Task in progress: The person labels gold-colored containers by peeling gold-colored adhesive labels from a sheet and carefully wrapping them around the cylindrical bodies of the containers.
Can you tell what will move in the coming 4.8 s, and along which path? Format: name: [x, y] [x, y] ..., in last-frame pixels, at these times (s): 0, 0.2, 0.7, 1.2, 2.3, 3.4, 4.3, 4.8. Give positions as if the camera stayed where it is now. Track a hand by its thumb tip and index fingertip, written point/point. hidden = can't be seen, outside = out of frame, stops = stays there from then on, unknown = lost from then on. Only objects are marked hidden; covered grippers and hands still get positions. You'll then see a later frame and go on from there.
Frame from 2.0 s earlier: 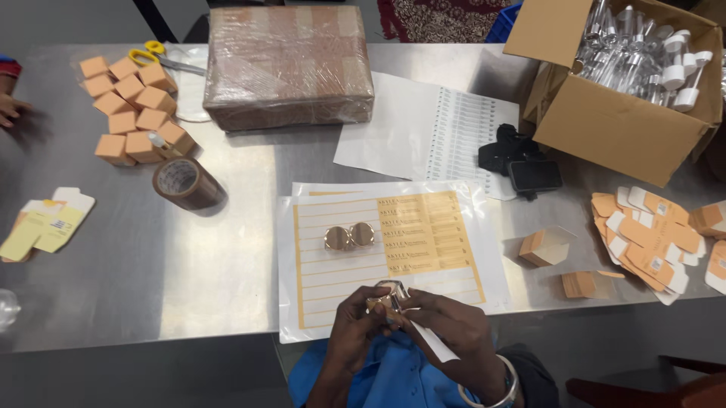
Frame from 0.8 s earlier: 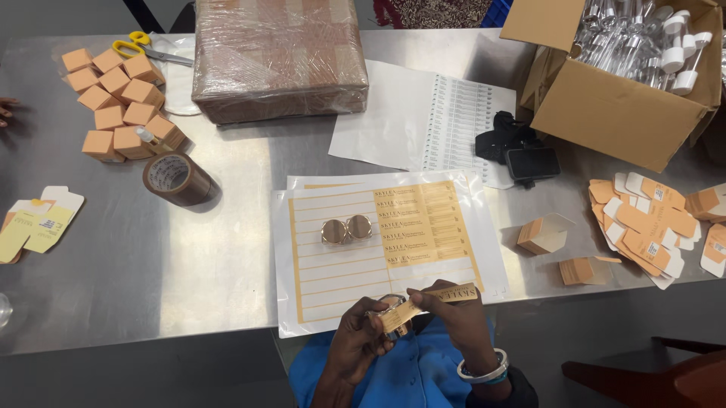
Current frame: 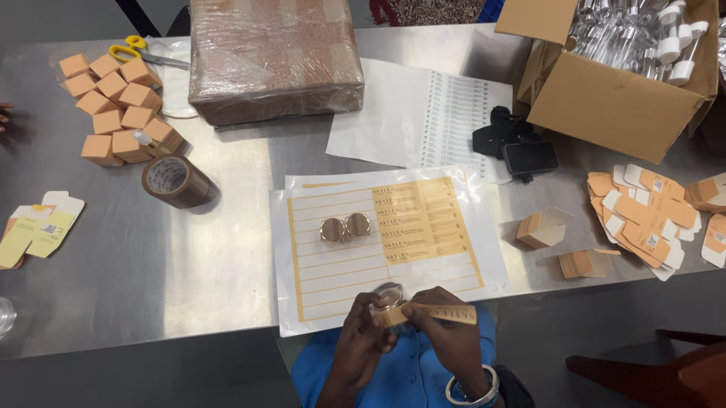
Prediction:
small jar with gold lid: [388, 304] [392, 302] [397, 295] [380, 298] [382, 306] [367, 263] [371, 248] [371, 248]
gold adhesive label strip: [424, 312] [420, 313] [419, 309] [407, 315] [394, 303] [377, 257] [383, 260] [378, 253]
left hand: [386, 325]/[384, 307] [377, 305]/[388, 299] [392, 306]/[392, 295] [376, 302]/[377, 296] [366, 306]/[365, 306] [344, 264]/[349, 257] [368, 251]/[366, 241] [358, 250]/[360, 243]
right hand: [407, 310]/[406, 309] [405, 311]/[405, 305] [438, 305]/[439, 301] [422, 314]/[426, 309] [411, 290]/[411, 291] [392, 241]/[393, 241] [391, 265]/[399, 263] [395, 246]/[400, 243]

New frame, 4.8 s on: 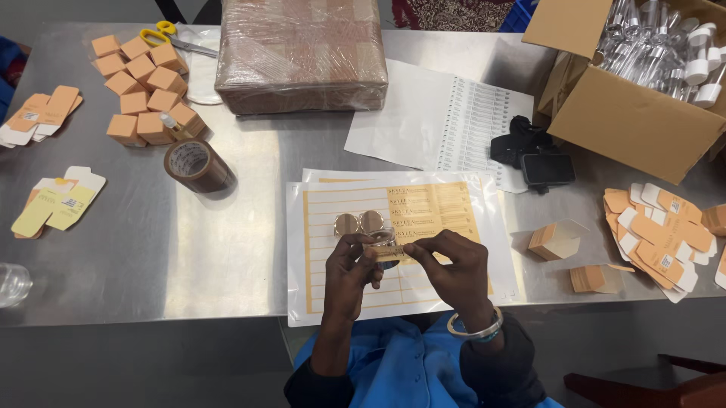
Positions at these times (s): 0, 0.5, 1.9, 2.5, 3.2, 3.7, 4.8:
small jar with gold lid: [383, 248] [387, 252] [382, 255] [376, 252] [379, 256] [380, 260] [382, 267]
gold adhesive label strip: [390, 253] [393, 252] [392, 256] [388, 257] [388, 256] [388, 260] [387, 271]
left hand: [371, 249]/[373, 242] [374, 251]/[374, 246] [372, 253]/[372, 247] [370, 255]/[367, 248] [368, 258]/[366, 253] [369, 259]/[368, 254] [350, 254]/[380, 262]
right hand: [409, 247]/[414, 245] [411, 242]/[413, 243] [408, 244]/[411, 245] [406, 253]/[411, 249] [405, 248]/[408, 246] [405, 248]/[406, 247] [408, 258]/[405, 261]

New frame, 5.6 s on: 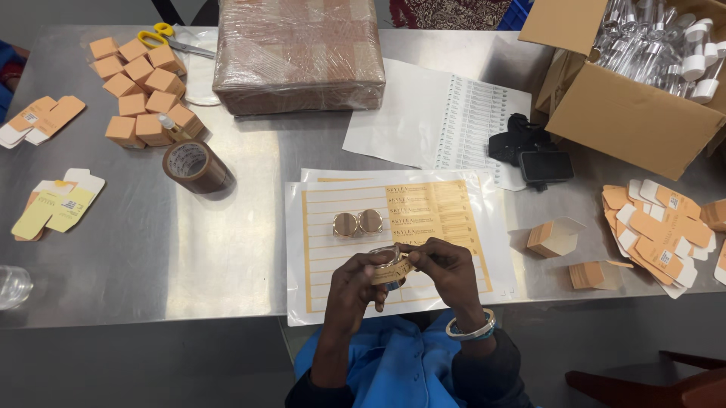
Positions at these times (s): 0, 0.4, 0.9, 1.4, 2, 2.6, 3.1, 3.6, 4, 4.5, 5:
small jar with gold lid: [387, 267] [386, 267] [385, 269] [388, 270] [383, 263] [383, 269] [379, 269] [382, 276] [384, 282] [383, 283] [389, 256]
gold adhesive label strip: [392, 272] [392, 270] [392, 272] [393, 274] [391, 269] [392, 273] [390, 275] [388, 276] [388, 281] [385, 286] [387, 258]
left hand: [367, 268]/[383, 261] [379, 276]/[383, 262] [372, 266]/[383, 263] [378, 277]/[384, 265] [380, 271]/[384, 253] [373, 276]/[380, 263] [371, 275]/[378, 263] [369, 279]/[375, 266] [368, 285]/[373, 274] [367, 285]/[374, 277] [385, 253]/[398, 244]
right hand: [412, 256]/[409, 257] [415, 256]/[411, 258] [411, 259]/[407, 262] [414, 258]/[411, 263] [416, 264]/[415, 263] [416, 262]/[413, 253] [410, 268]/[411, 263] [409, 259]/[409, 257] [407, 263]/[402, 259] [404, 270]/[399, 267] [404, 251]/[404, 244]

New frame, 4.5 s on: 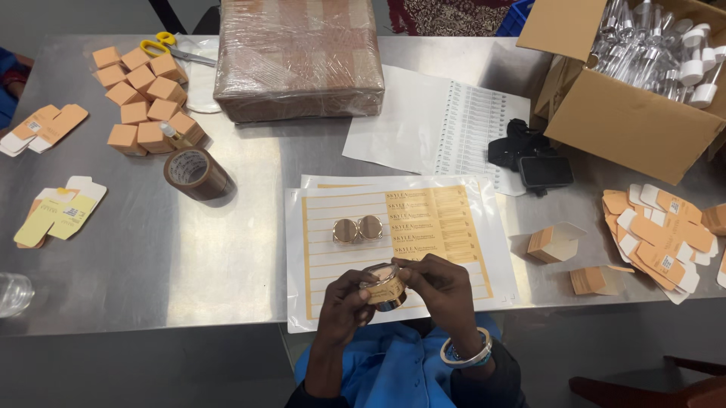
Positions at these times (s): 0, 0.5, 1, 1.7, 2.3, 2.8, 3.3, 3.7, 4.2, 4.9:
small jar with gold lid: [383, 287] [388, 260] [379, 261] [376, 266] [372, 267] [372, 265] [369, 269] [367, 278] [371, 292] [376, 280]
gold adhesive label strip: [386, 290] [387, 261] [384, 267] [379, 271] [376, 274] [376, 275] [368, 279] [373, 282] [371, 293] [379, 283]
left hand: [367, 289]/[374, 281] [385, 257]/[398, 247] [365, 258]/[377, 254] [358, 264]/[369, 262] [353, 267]/[365, 264] [365, 273]/[367, 262] [374, 282]/[363, 266] [363, 282]/[355, 270] [358, 290]/[364, 274] [352, 291]/[366, 266]
right hand: [404, 274]/[399, 271] [404, 254]/[404, 247] [395, 265]/[397, 258] [387, 262]/[391, 251] [387, 269]/[387, 259] [386, 274]/[388, 263] [382, 276]/[384, 270] [395, 263]/[401, 266] [383, 320]/[376, 260] [397, 305]/[409, 279]

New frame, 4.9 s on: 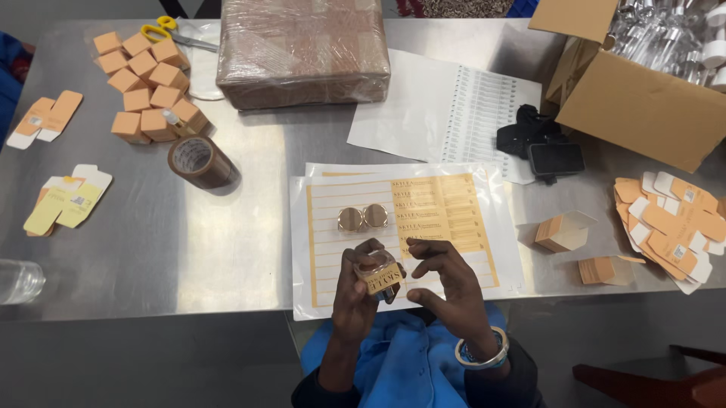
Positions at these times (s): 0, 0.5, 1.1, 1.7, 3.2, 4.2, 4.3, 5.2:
small jar with gold lid: [380, 274] [379, 277] [357, 266] [371, 270] [370, 285] [382, 286] [382, 288] [387, 296]
gold adhesive label strip: [383, 278] [387, 283] [366, 269] [379, 276] [373, 286] [383, 287] [384, 288] [386, 295]
left hand: [357, 286]/[370, 261] [376, 284]/[375, 266] [351, 270]/[345, 257] [370, 274]/[364, 261] [359, 284]/[361, 270] [372, 279]/[376, 268] [372, 280]/[377, 270] [378, 290]/[383, 276]
right hand: [402, 300]/[414, 274] [401, 281]/[406, 278] [424, 272]/[435, 267] [397, 270]/[402, 269] [396, 281]/[390, 277] [388, 313]/[384, 266] [388, 312]/[386, 265] [393, 317]/[389, 274]

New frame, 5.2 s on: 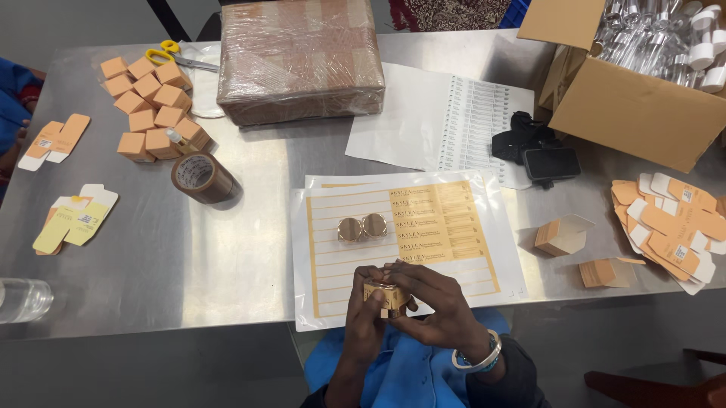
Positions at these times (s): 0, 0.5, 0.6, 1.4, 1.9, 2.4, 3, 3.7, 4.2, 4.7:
small jar with gold lid: [386, 298] [385, 295] [386, 294] [380, 291] [388, 288] [385, 284] [394, 288] [394, 307] [395, 311] [395, 314]
gold adhesive label strip: [385, 297] [383, 296] [385, 294] [378, 291] [388, 286] [386, 281] [394, 283] [394, 306] [397, 311] [394, 312]
left hand: [377, 292]/[381, 279] [410, 301]/[387, 277] [409, 308]/[387, 278] [399, 298]/[381, 277] [349, 275]/[377, 274] [407, 309]/[366, 263] [406, 313]/[367, 276] [390, 308]/[389, 294] [396, 305]/[390, 302] [357, 299]/[392, 294]

